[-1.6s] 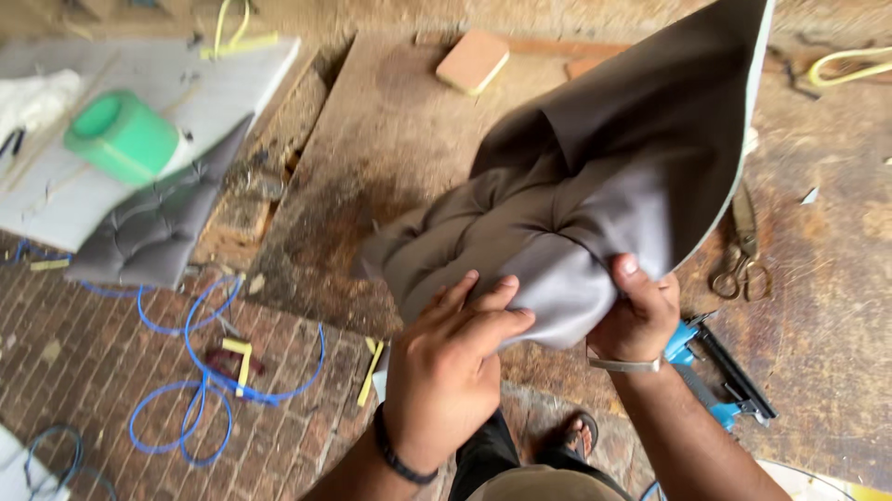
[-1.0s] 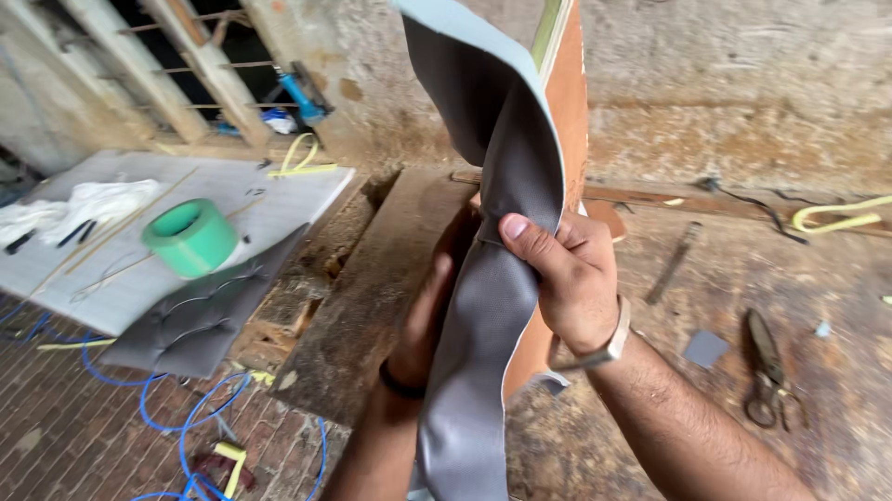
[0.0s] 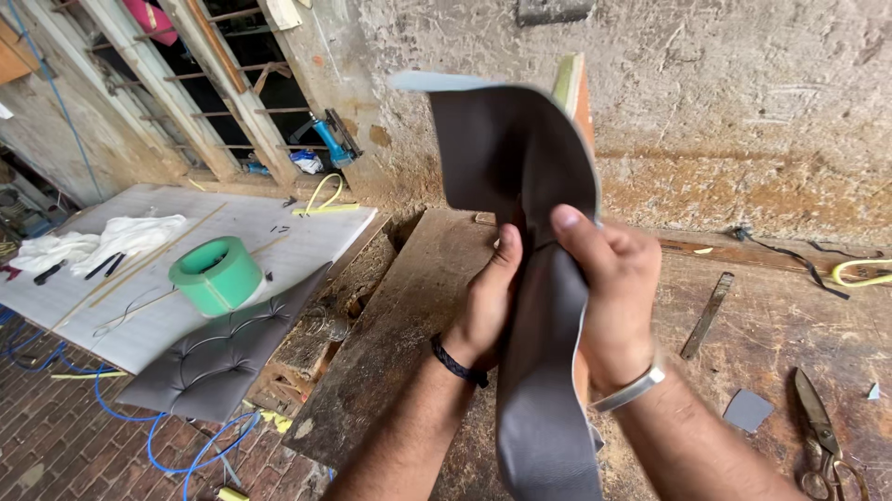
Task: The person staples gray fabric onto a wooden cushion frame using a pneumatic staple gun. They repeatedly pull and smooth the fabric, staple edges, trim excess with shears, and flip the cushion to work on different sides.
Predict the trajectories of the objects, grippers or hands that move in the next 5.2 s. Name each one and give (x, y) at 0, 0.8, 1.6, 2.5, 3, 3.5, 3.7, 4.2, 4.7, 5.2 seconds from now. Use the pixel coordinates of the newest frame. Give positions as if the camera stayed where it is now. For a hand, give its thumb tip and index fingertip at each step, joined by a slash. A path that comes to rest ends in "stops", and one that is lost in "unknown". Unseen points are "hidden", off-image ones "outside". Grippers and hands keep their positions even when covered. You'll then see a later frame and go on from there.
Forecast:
gray tufted fabric cushion on plywood panel: (544, 285) (575, 258) (581, 253) (579, 249) (577, 253) (621, 231) (603, 226) (564, 227) (578, 207) (587, 200)
blue pneumatic staple gun: outside outside (785, 340) (724, 289) (655, 483) (648, 476) stops
left hand: (506, 230)/(559, 230) (586, 202)/(547, 173) (594, 190)/(553, 163) (590, 197)/(563, 182) (595, 193)/(587, 184) (493, 229)/(544, 218) (496, 234)/(533, 224) (497, 230)/(504, 213) (513, 225)/(515, 229) (505, 222)/(494, 195)
right hand: (565, 214)/(583, 268) (671, 453)/(695, 470) (749, 371)/(770, 317) (700, 322)/(710, 298) (633, 500)/(641, 477) (540, 245)/(515, 200) (524, 265)/(497, 205) (526, 203)/(491, 202) (558, 202)/(528, 249) (532, 215)/(519, 257)

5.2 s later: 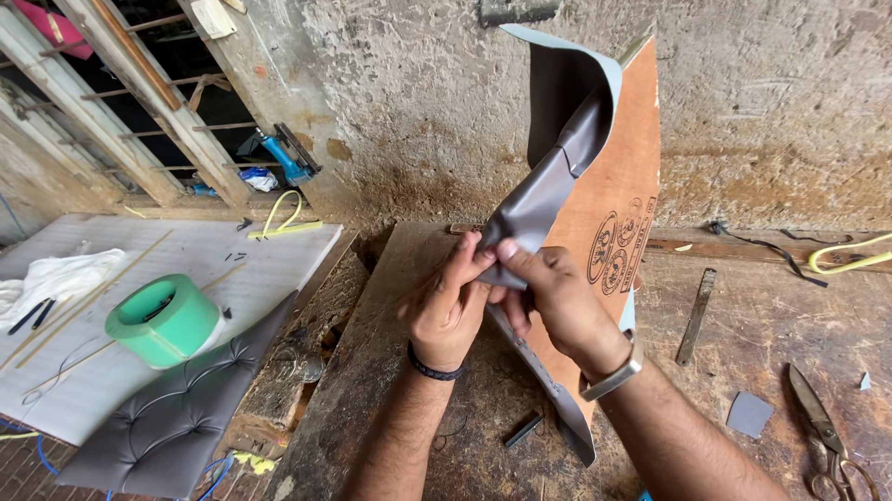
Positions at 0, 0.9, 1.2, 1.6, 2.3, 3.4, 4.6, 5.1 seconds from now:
gray tufted fabric cushion on plywood panel: (578, 230) (545, 235) (542, 242) (558, 239) (568, 235) (585, 241) (601, 235) (596, 239)
blue pneumatic staple gun: outside outside outside (680, 411) (668, 276) (661, 315) (672, 294) (672, 310)
left hand: (483, 262)/(469, 236) (523, 253)/(491, 196) (512, 238)/(479, 178) (530, 245)/(495, 180) (546, 259)/(513, 186) (552, 239)/(555, 172) (583, 201)/(580, 158) (582, 198)/(581, 153)
right hand: (513, 250)/(502, 299) (544, 288)/(540, 315) outside/(666, 495) (655, 427)/(672, 414) (650, 307)/(642, 288) (634, 351)/(632, 299) (645, 345)/(665, 315) (644, 353)/(658, 324)

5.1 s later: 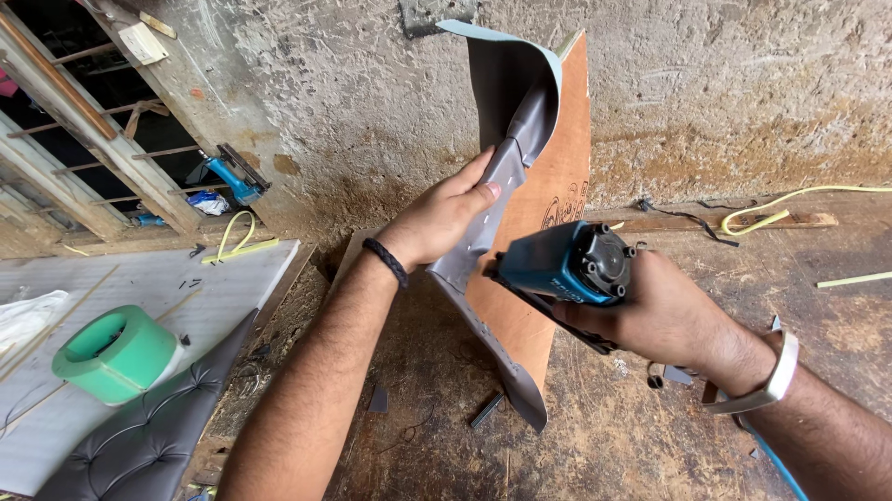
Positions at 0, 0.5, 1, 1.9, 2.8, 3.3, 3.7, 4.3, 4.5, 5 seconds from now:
gray tufted fabric cushion on plywood panel: (516, 223) (476, 243) (503, 330) (500, 387) (502, 398) (488, 391) (498, 393) (505, 400) (502, 407) (454, 347)
blue pneumatic staple gun: (571, 274) (666, 387) (703, 452) (671, 452) stops
left hand: (496, 187)/(495, 147) (446, 225)/(421, 203) (407, 417)/(420, 393) (468, 458)/(467, 456) (486, 457)/(490, 451) (489, 460)/(486, 437) (492, 457)/(489, 442) (493, 471)/(491, 469) (466, 495)/(469, 490) (402, 386)/(404, 384)
right hand: (560, 317)/(574, 291) (659, 410)/(658, 394) (680, 470)/(692, 441) (523, 480)/(521, 472) outside (512, 469)/(513, 470) (525, 497)/(527, 478) outside (578, 453)/(556, 472) (519, 420)/(510, 421)

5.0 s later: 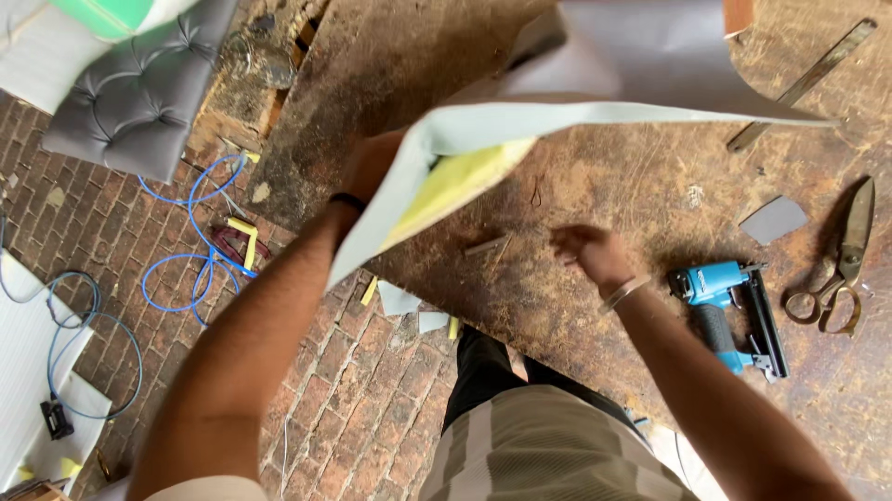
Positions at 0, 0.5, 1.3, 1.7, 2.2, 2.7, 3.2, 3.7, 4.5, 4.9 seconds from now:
gray tufted fabric cushion on plywood panel: (509, 125) (477, 106) (491, 181) (481, 185) (481, 197) (485, 205) (488, 206) (496, 192) (491, 201) (489, 208)
small gray metal strip of staples: (486, 246) (513, 231) (727, 164) stops
left hand: (420, 164)/(424, 160) (415, 173)/(419, 168) (453, 262)/(458, 251) (451, 269)/(455, 255) (451, 270)/(456, 262) (456, 273)/(453, 272) (464, 257)/(458, 219) (466, 239)/(461, 199) (455, 265)/(457, 261) (462, 270)/(465, 274)
right hand: (561, 237)/(551, 229) (529, 223)/(522, 216) (517, 287)/(538, 285) (461, 289)/(471, 277) (484, 310)/(492, 303) (498, 324)/(507, 327) (496, 351)/(502, 345) (589, 248)/(595, 258) (486, 296)/(478, 293) (504, 323)/(500, 336)

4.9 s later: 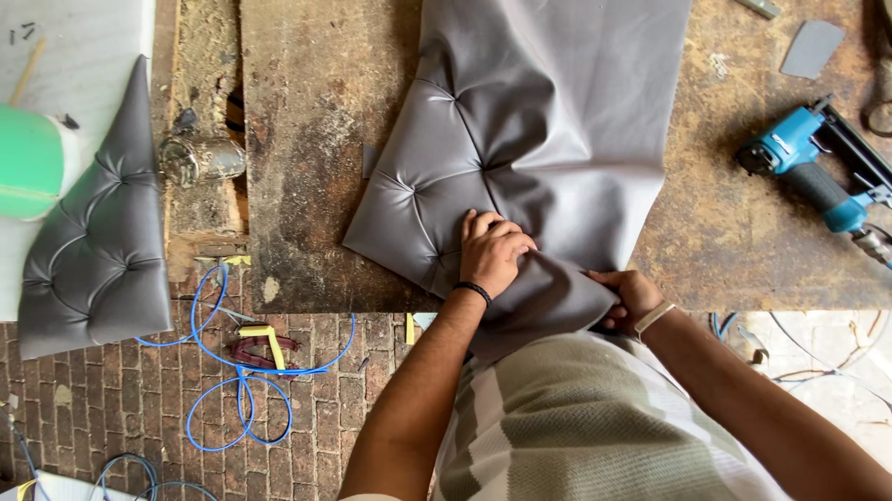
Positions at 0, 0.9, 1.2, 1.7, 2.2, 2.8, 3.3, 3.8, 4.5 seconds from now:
gray tufted fabric cushion on plywood panel: (513, 174) (500, 165) (495, 168) (508, 158) (543, 146) (608, 152) (531, 130) (505, 143) (502, 148)
left hand: (524, 246)/(529, 249) (544, 267)/(538, 232) (554, 289)/(546, 224) (566, 326)/(539, 281) (577, 305)/(574, 263) (607, 331)/(558, 228) (505, 141)/(498, 141) (462, 156)/(417, 108) (490, 197)/(445, 182)
right hand: (591, 273)/(596, 288) (593, 265)/(588, 270) (571, 269)/(581, 282) (583, 265)/(588, 264) (617, 230)/(614, 235) (629, 141)/(571, 140) (561, 131)/(549, 179) (476, 175)/(459, 160) (490, 189)/(468, 188)

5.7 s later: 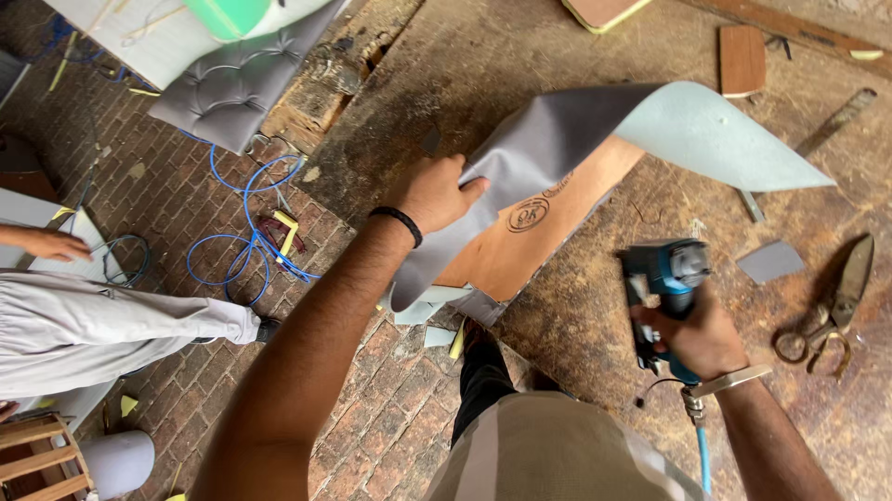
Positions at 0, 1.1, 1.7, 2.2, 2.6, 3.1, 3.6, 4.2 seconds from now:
gray tufted fabric cushion on plywood panel: (530, 202) (507, 196) (477, 209) (463, 218) (456, 216) (476, 210) (476, 191) (483, 197)
blue pneumatic staple gun: (666, 299) (551, 253) (548, 328) (548, 328) (548, 328) (548, 328) (548, 328) (517, 292)
left hand: (486, 183)/(461, 175) (484, 184)/(461, 182) (383, 312)/(385, 232) (364, 312)/(345, 315) (291, 230)/(320, 207) (373, 231)/(409, 241) (393, 267)/(388, 242) (404, 275)/(396, 240)
right hand: (644, 315)/(660, 297) (556, 279)/(566, 277) (524, 308)/(525, 288) (405, 279)/(400, 288) (387, 299)/(396, 308) (390, 298)/(397, 303) (467, 272)/(471, 259) (558, 304)/(570, 283)

